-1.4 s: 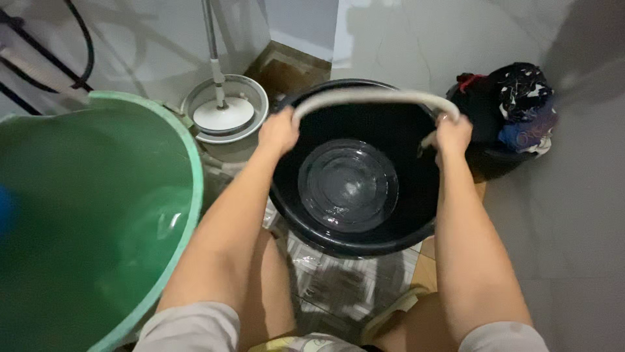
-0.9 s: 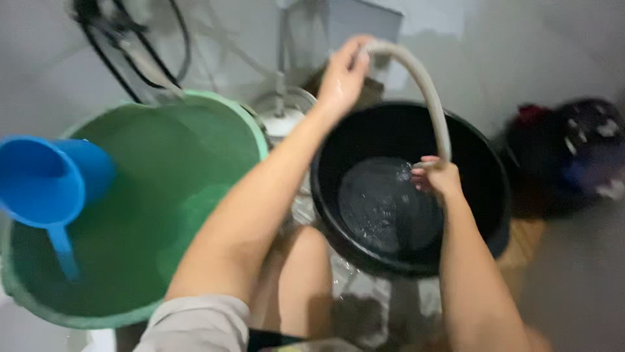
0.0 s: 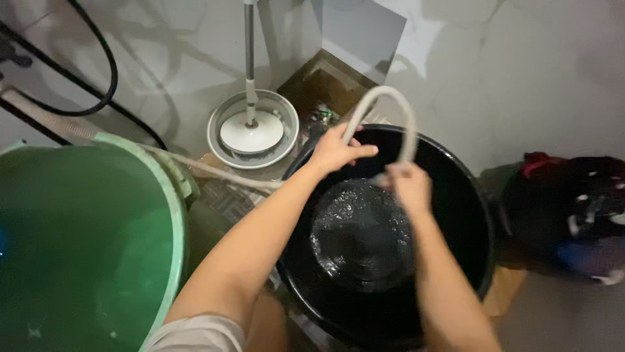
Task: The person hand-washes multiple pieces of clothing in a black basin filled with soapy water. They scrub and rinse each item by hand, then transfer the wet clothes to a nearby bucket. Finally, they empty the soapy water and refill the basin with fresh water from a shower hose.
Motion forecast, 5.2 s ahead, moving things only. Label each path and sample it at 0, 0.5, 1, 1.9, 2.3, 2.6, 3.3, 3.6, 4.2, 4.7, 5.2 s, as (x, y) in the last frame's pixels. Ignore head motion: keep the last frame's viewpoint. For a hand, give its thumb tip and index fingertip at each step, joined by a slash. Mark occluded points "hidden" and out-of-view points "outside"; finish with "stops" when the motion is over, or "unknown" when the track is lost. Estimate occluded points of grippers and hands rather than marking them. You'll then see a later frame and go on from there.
white corrugated hose: (376, 93) (326, 55) (313, 57) (263, 63) (331, 99) (345, 108) (376, 176) (344, 235) stops
black plastic basin: (383, 238) (391, 231) (382, 196) (414, 227) (380, 221) (373, 232) (368, 218) stops
left hand: (371, 152)/(358, 133) (365, 135)/(357, 122) (350, 130)/(340, 113) (318, 126)/(301, 115) (378, 162)/(363, 148) (391, 170)/(378, 159) (418, 176)/(413, 164) (362, 116)/(370, 111) (6, 33)/(10, 21) outside outside
right hand: (391, 169)/(390, 173) (447, 277)/(464, 286) (451, 249)/(455, 256) (386, 172)/(407, 186) (434, 277)/(449, 295) (423, 336)/(441, 339) (415, 175)/(411, 166) (403, 149)/(403, 148) (130, 4)/(149, 8) outside outside

